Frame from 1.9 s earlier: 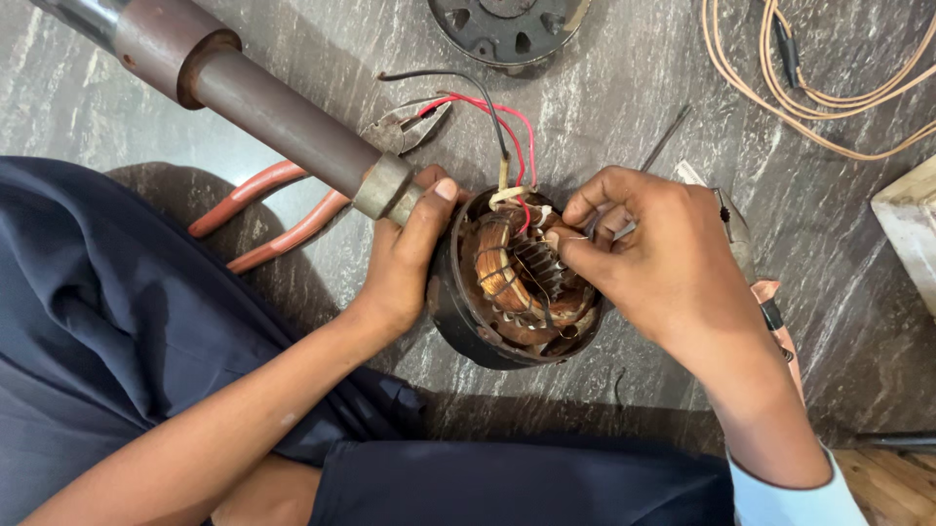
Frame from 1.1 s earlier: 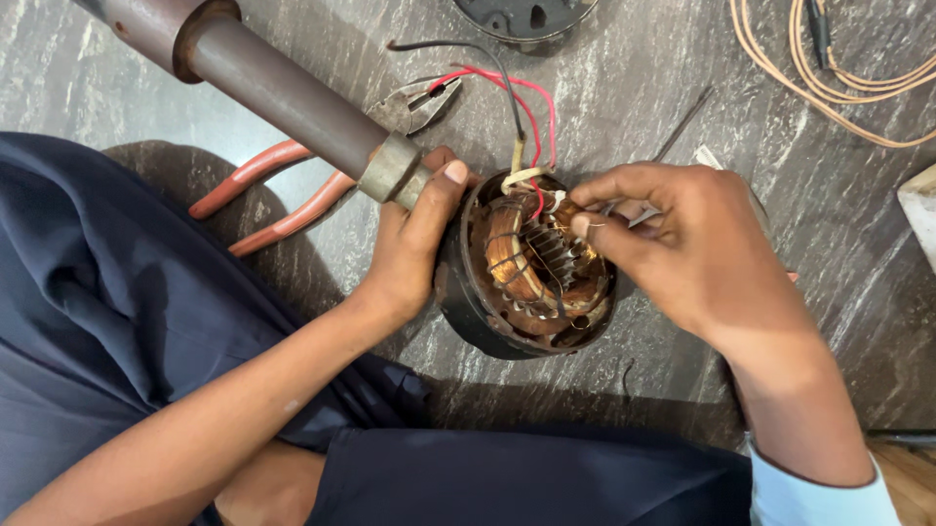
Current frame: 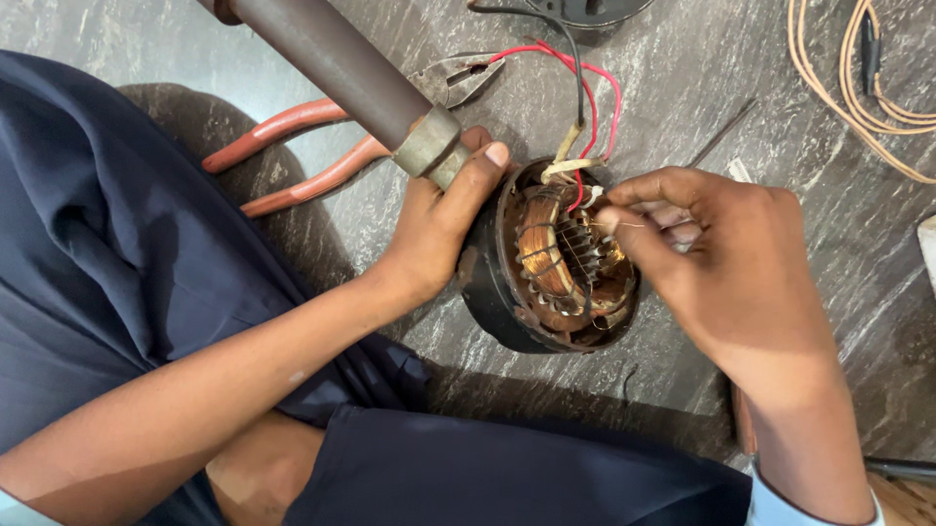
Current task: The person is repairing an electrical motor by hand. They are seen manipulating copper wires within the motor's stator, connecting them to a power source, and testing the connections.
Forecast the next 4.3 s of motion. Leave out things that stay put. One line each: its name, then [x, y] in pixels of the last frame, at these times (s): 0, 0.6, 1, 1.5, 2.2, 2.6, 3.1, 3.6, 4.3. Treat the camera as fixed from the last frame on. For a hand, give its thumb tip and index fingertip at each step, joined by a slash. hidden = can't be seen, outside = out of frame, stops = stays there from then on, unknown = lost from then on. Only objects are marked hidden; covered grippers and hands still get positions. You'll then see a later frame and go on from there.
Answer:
left hand: [496, 155]/[498, 182] [497, 152]/[494, 175] [495, 148]/[494, 166] [496, 143]/[493, 167] [494, 144]/[488, 162] [496, 143]/[483, 167] [491, 145]/[483, 171] [492, 146]/[478, 173] [492, 146]/[485, 168]
right hand: [612, 214]/[615, 197] [645, 205]/[631, 195] [610, 238]/[630, 203] [610, 215]/[631, 213] [598, 215]/[606, 190] [613, 198]/[616, 188] [614, 226]/[612, 188] [614, 194]/[613, 195] [610, 229]/[609, 197]

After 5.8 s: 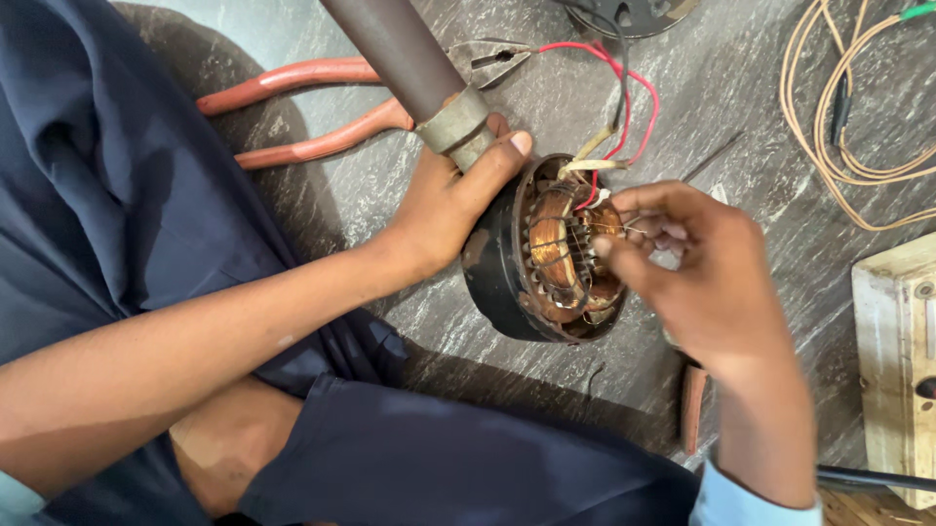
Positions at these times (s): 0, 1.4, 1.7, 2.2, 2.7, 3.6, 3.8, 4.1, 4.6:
right hand: [604, 247]/[610, 211] [608, 235]/[610, 206] [620, 227]/[611, 206] [601, 230]/[603, 207] [601, 247]/[600, 204] [645, 265]/[595, 235] [624, 262]/[594, 232] [630, 259]/[602, 236] [613, 259]/[591, 239]

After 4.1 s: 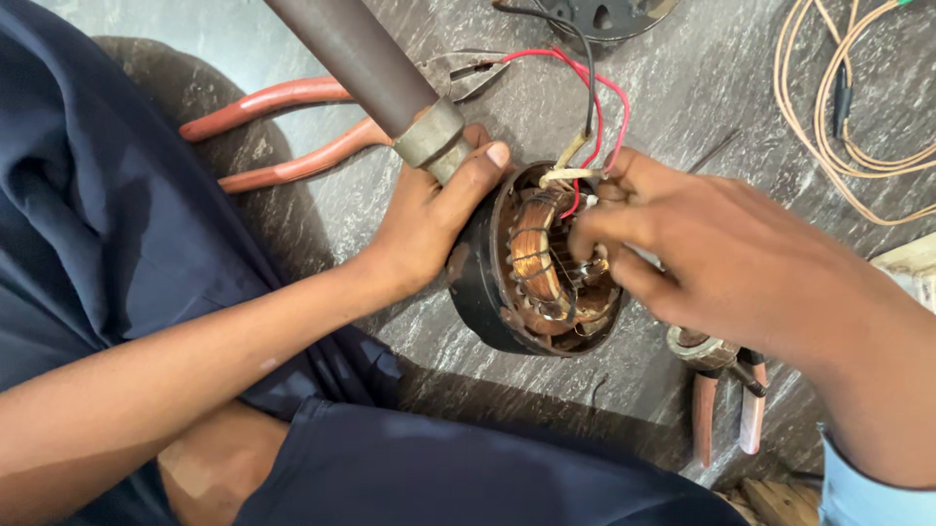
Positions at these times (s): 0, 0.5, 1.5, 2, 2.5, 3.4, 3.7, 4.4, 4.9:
left hand: [499, 154]/[481, 179] [493, 151]/[479, 173] [498, 152]/[477, 173] [498, 152]/[481, 172] [498, 148]/[480, 164] [494, 141]/[478, 153] [486, 137]/[478, 156] [489, 138]/[485, 156] [484, 139]/[476, 156]
right hand: [627, 265]/[597, 241] [606, 267]/[583, 247] [642, 268]/[591, 253] [643, 217]/[638, 193] [613, 278]/[591, 244] [582, 281]/[597, 275] [608, 264]/[617, 271] [638, 251]/[642, 231] [581, 275]/[585, 230]

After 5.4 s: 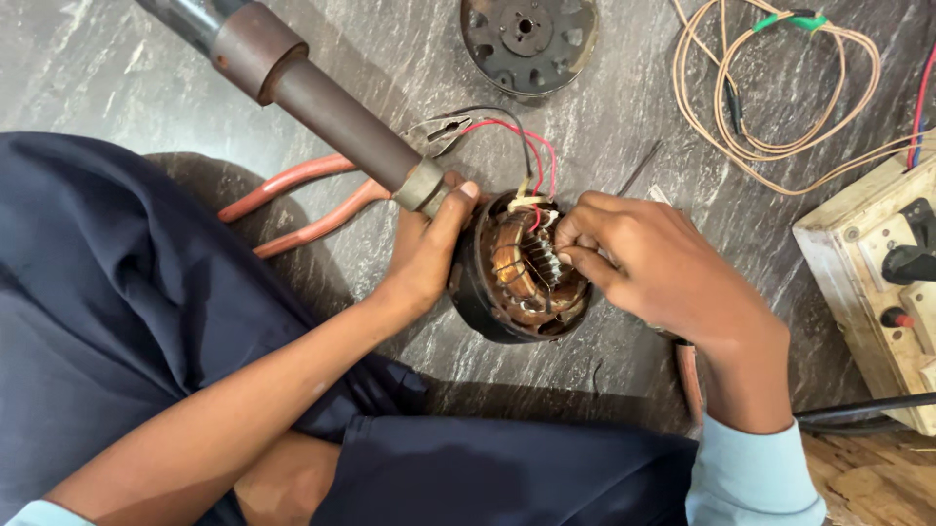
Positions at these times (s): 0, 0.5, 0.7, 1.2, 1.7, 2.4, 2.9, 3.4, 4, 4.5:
right hand: [570, 257]/[578, 248] [622, 242]/[614, 234] [584, 271]/[589, 246] [590, 261]/[583, 251] [632, 249]/[621, 239] [584, 257]/[588, 249] [642, 400]/[632, 390] [615, 232]/[620, 240] [580, 272]/[588, 250] [579, 268]/[588, 250]

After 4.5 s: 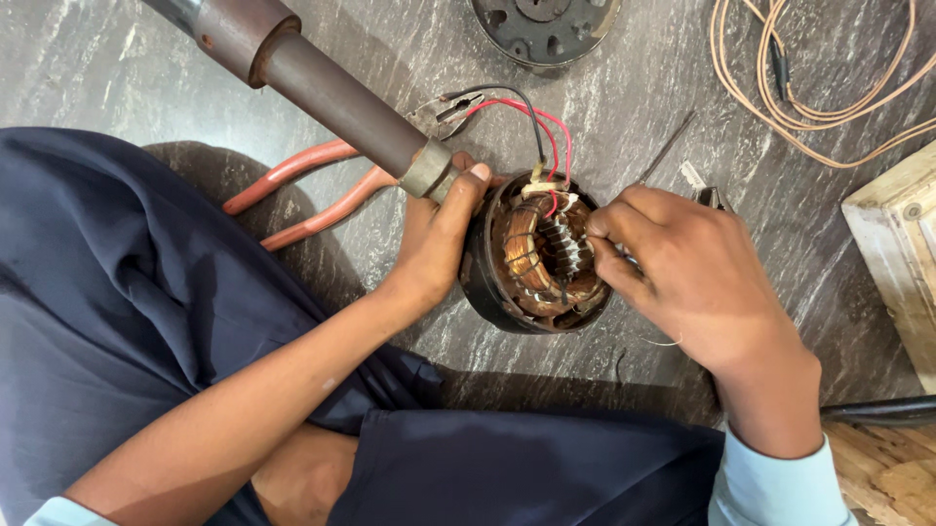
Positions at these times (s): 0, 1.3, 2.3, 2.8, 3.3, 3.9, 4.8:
right hand: [597, 252]/[606, 232] [573, 242]/[593, 196] [608, 218]/[605, 196] [587, 217]/[596, 216] [602, 213]/[612, 204] [593, 218]/[603, 197] [587, 216]/[596, 206]

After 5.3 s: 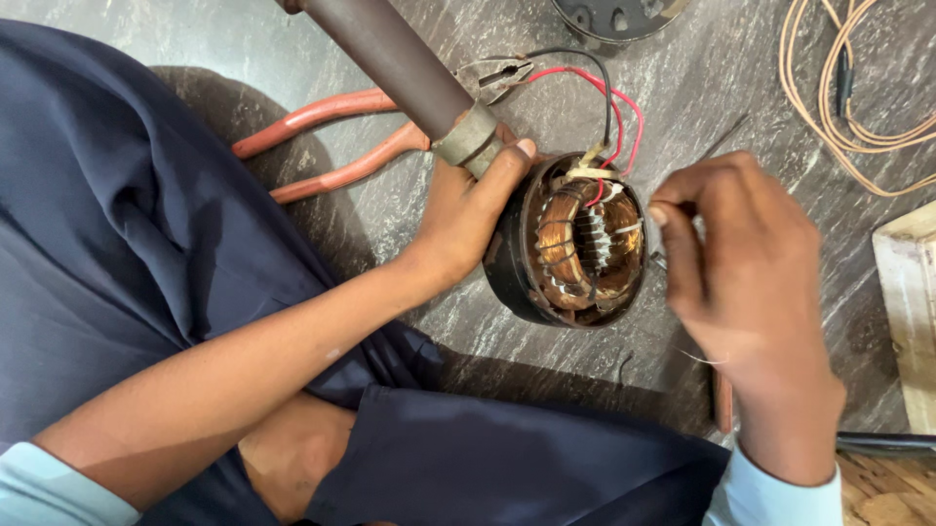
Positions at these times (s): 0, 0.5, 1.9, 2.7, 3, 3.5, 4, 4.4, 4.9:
right hand: [664, 205]/[676, 201] [623, 209]/[634, 203] [603, 222]/[629, 181] [682, 207]/[674, 191] [627, 247]/[643, 226] [613, 236]/[632, 237] [695, 244]/[680, 218] [663, 261]/[630, 227] [668, 266]/[632, 231]

